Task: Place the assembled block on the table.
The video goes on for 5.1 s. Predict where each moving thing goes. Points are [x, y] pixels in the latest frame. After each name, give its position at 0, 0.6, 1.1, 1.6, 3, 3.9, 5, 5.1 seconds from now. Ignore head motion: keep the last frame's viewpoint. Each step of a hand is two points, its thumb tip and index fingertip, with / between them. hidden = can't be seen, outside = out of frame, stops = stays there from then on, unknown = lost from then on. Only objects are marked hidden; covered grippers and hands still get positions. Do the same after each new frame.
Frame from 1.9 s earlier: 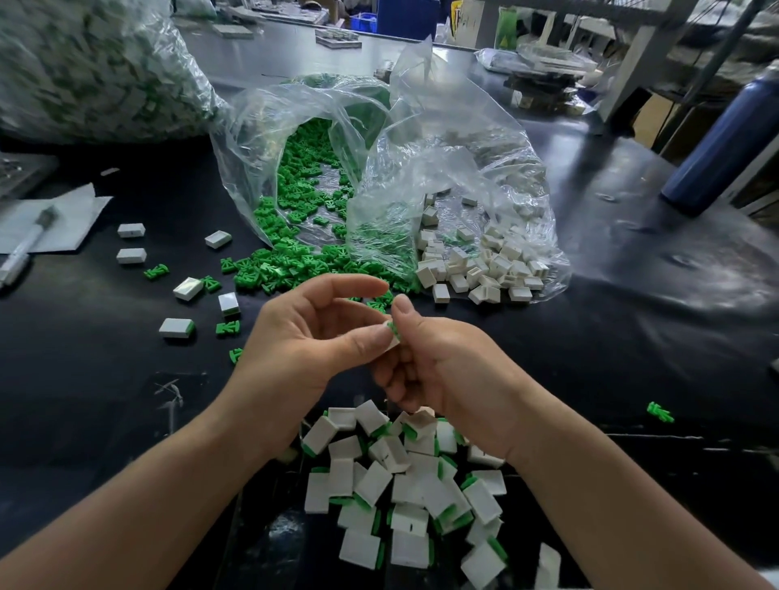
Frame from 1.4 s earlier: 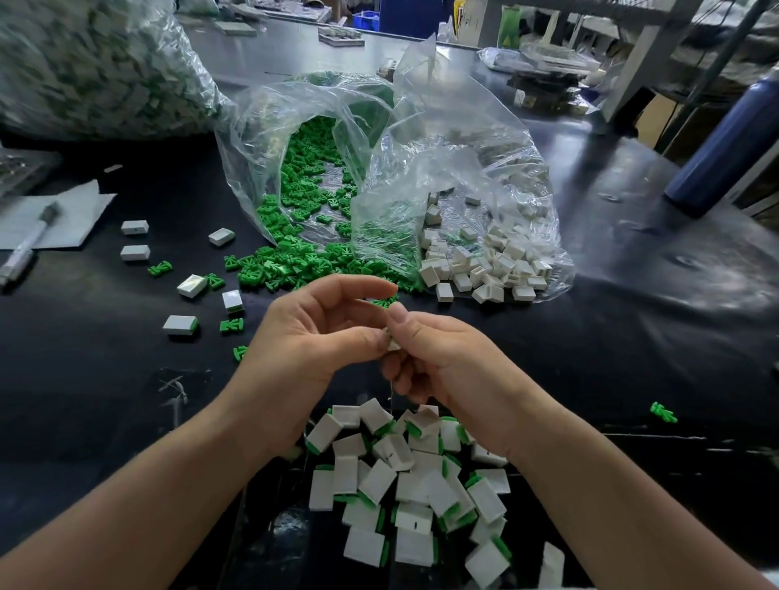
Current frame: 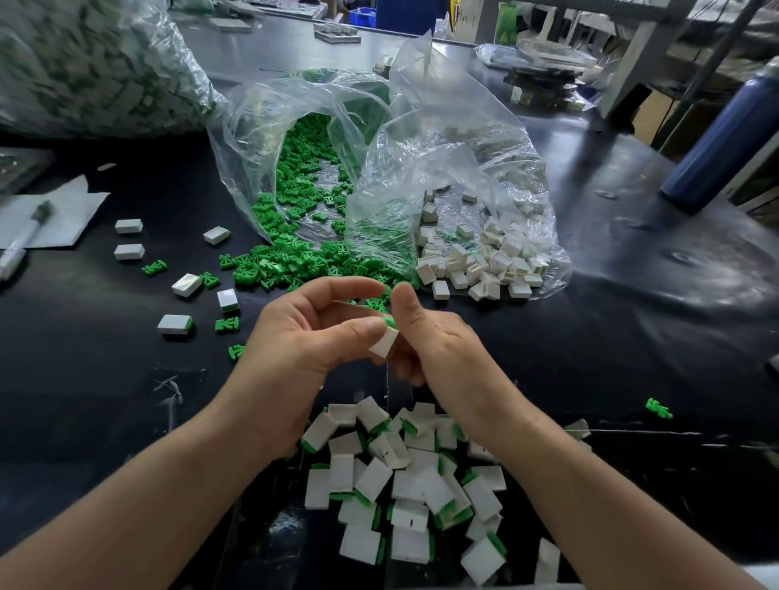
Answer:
white block with green insert: [385, 341] [430, 411] stops
white rectangular block: hidden [491, 290] [420, 314] [358, 327] [373, 334] [375, 343] [372, 325] [372, 323]
small green plastic clip: hidden hidden hidden [376, 335] [384, 330] [385, 340] [383, 321] [383, 319]
left hand: [394, 332]/[390, 291] [393, 332]/[396, 312] [383, 340]/[382, 303] [366, 320]/[361, 296] [387, 338]/[383, 309] [387, 350]/[386, 301] [388, 334]/[383, 285] [388, 333]/[380, 284]
right hand: [396, 285]/[376, 369] [487, 287]/[484, 267] [406, 310]/[417, 296] [384, 317]/[371, 316] [380, 327]/[383, 326] [383, 332]/[399, 351] [383, 305]/[397, 349] [378, 302]/[393, 348]

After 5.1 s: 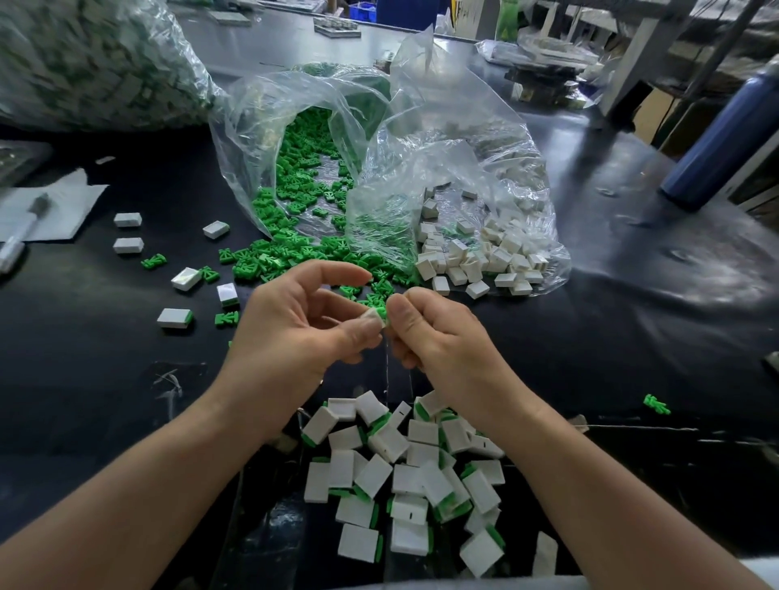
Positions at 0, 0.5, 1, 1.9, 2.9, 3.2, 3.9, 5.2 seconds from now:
white rectangular block: [372, 317] [375, 349] [375, 353] [382, 325] [385, 337] [384, 329] [391, 342] hidden
left hand: [389, 327]/[381, 278] [387, 360]/[399, 291] [386, 369]/[408, 294] [391, 339]/[388, 275] [400, 355]/[403, 271] [399, 340]/[397, 263] [392, 340]/[403, 280] [459, 395]/[446, 327]
right hand: [379, 296]/[393, 342] [377, 332]/[409, 348] [373, 342]/[401, 356] [398, 289]/[370, 353] [368, 302]/[362, 355] [379, 285]/[362, 358] [377, 290]/[376, 355] [430, 283]/[431, 295]

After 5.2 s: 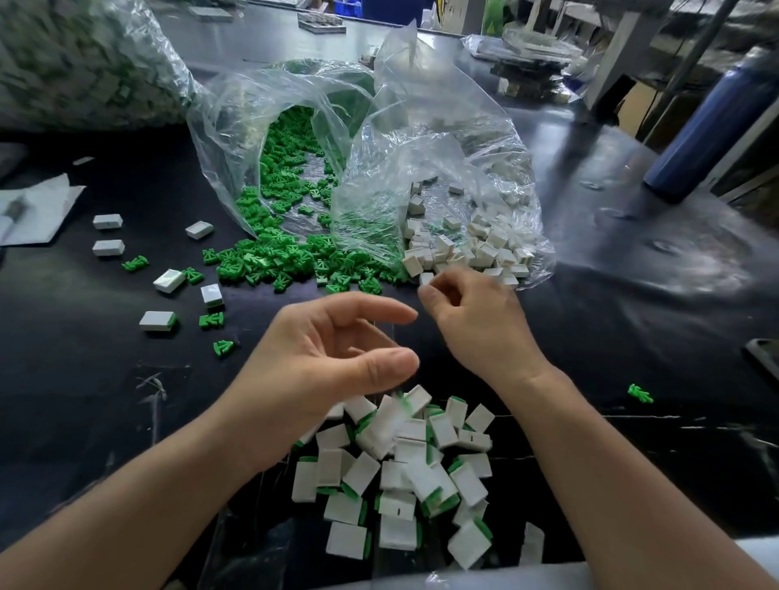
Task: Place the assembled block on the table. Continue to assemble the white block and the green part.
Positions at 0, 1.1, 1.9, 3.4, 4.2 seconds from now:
white rectangular block: [426, 280] [362, 321] [362, 324] [361, 324] [372, 320]
small green plastic clip: hidden hidden [398, 323] [369, 319] [382, 312]
left hand: [442, 390]/[429, 322] [373, 333]/[372, 292] [371, 332]/[370, 295] [373, 326]/[368, 285] [377, 330]/[374, 280]
right hand: [416, 279]/[417, 292] [358, 309]/[361, 342] [385, 297]/[389, 305] [365, 302]/[374, 339] [389, 266]/[359, 348]

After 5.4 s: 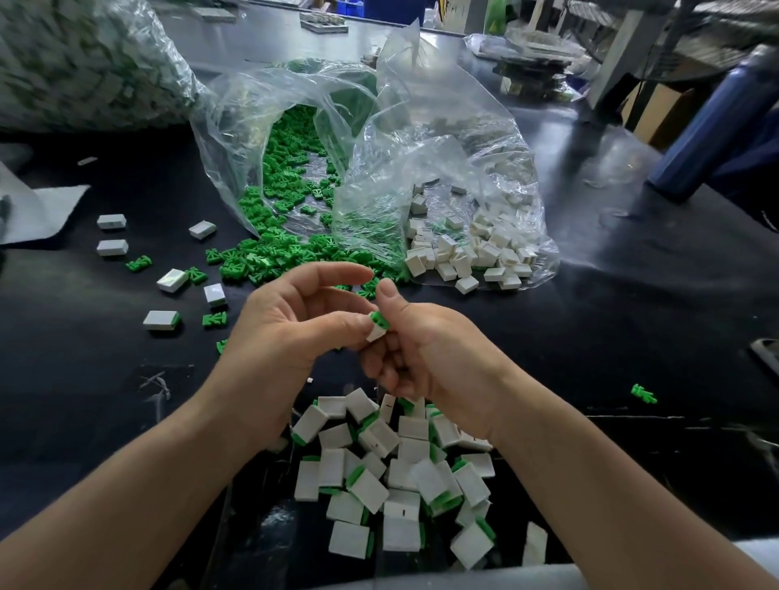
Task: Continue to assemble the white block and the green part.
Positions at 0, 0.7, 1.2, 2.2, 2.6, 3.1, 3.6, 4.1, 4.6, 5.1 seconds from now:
white rectangular block: [375, 330] [370, 340] [384, 352] [415, 380] stops
small green plastic clip: [380, 320] hidden hidden [413, 390] stops
white rectangular block: [466, 283] [466, 283] [466, 283] [466, 284] [451, 283] [370, 304] [343, 305] [352, 312] [357, 316] [363, 320]
small green plastic clip: hidden hidden hidden hidden hidden hidden [369, 321] [381, 324] [378, 298] [372, 314]
left hand: [373, 326]/[381, 280] [371, 342]/[382, 294] [367, 345]/[382, 295] [381, 321]/[394, 309] [369, 312]/[374, 295] [371, 316]/[363, 282] [351, 302]/[343, 272] [365, 323]/[361, 291] [368, 326]/[363, 294] [374, 328]/[369, 297]
right hand: [368, 275]/[352, 348] [356, 288]/[349, 362] [355, 291]/[352, 359] [458, 275]/[475, 259] [446, 278]/[455, 269] [358, 315]/[362, 284] [367, 323]/[364, 275] [381, 300]/[374, 306] [380, 289]/[378, 292] [370, 305]/[366, 320]

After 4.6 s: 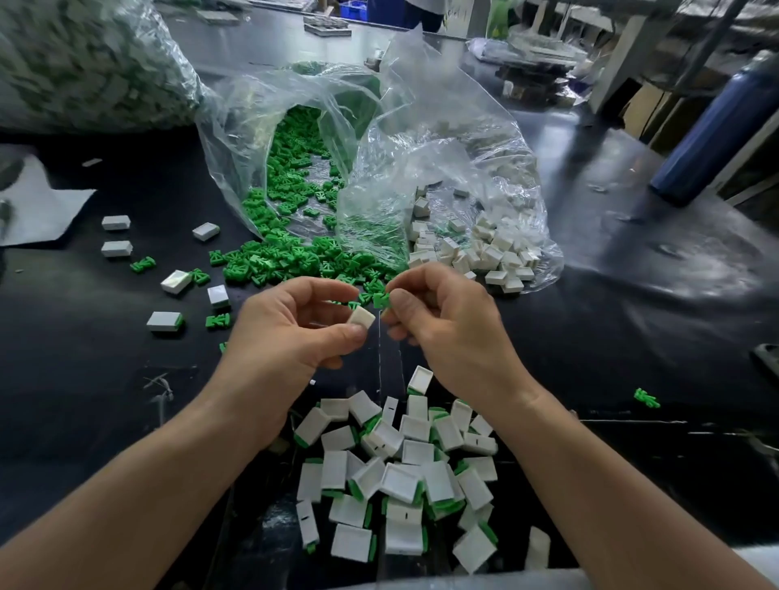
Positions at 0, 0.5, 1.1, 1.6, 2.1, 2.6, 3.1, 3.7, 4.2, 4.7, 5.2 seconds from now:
white rectangular block: [360, 319] [366, 322] [370, 345] [373, 329] [379, 323] [378, 332] [379, 332] hidden hidden hidden [377, 330]
small green plastic clip: [381, 300] [375, 316] [378, 339] [383, 329] [388, 317] [377, 321] [379, 324] hidden hidden hidden [382, 315]
left hand: [371, 328]/[367, 296] [377, 330]/[372, 300] [384, 352]/[384, 297] [390, 342]/[387, 279] [387, 334]/[384, 280] [396, 341]/[383, 281] [392, 333]/[392, 282] [383, 336]/[387, 286] [374, 334]/[384, 280] [374, 338]/[384, 280] [391, 334]/[385, 278]
right hand: [384, 292]/[382, 294] [373, 307]/[369, 323] [379, 330]/[398, 351] [375, 323]/[395, 348] [379, 279]/[359, 350] [365, 285]/[359, 352] [368, 282]/[362, 355] [363, 291]/[356, 351] [364, 289]/[345, 335] [364, 290]/[326, 318] [396, 267]/[377, 351]

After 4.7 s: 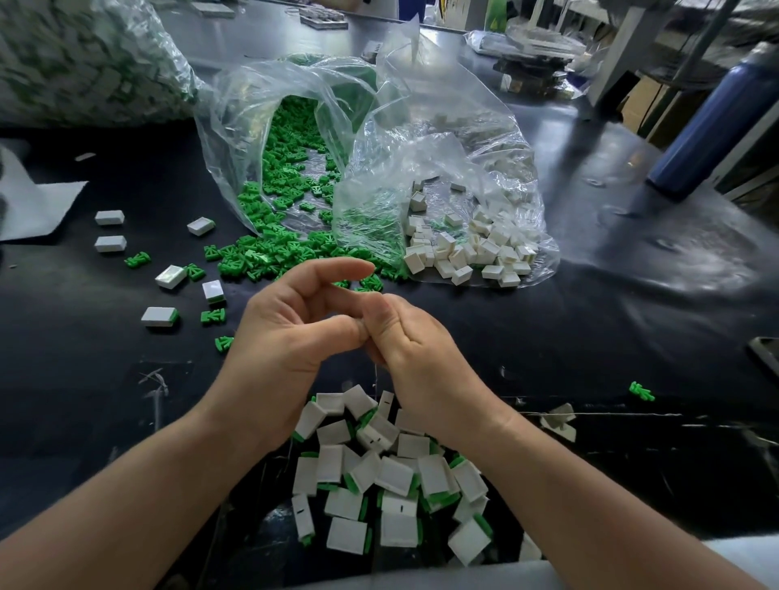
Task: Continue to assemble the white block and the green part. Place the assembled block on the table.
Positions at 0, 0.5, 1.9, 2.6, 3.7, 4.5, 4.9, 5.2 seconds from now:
white rectangular block: hidden [373, 324] [452, 426] stops
small green plastic clip: hidden [377, 309] [456, 411] stops
white rectangular block: [461, 275] [461, 275] [463, 284] [321, 288] [352, 310] [367, 318] [366, 323] [364, 336]
small green plastic clip: hidden hidden hidden hidden [386, 294] [376, 312] [374, 319] [376, 337]
left hand: [369, 333]/[379, 274] [386, 328]/[380, 272] [376, 319]/[383, 306] [330, 299]/[329, 267] [361, 314]/[365, 297] [380, 326]/[381, 308] [376, 330]/[374, 297] [384, 347]/[384, 293]
right hand: [359, 285]/[321, 312] [391, 261]/[372, 345] [446, 278]/[453, 272] [365, 311]/[352, 307] [381, 295]/[385, 277] [372, 306]/[371, 306] [373, 312]/[388, 338] [374, 330]/[393, 346]

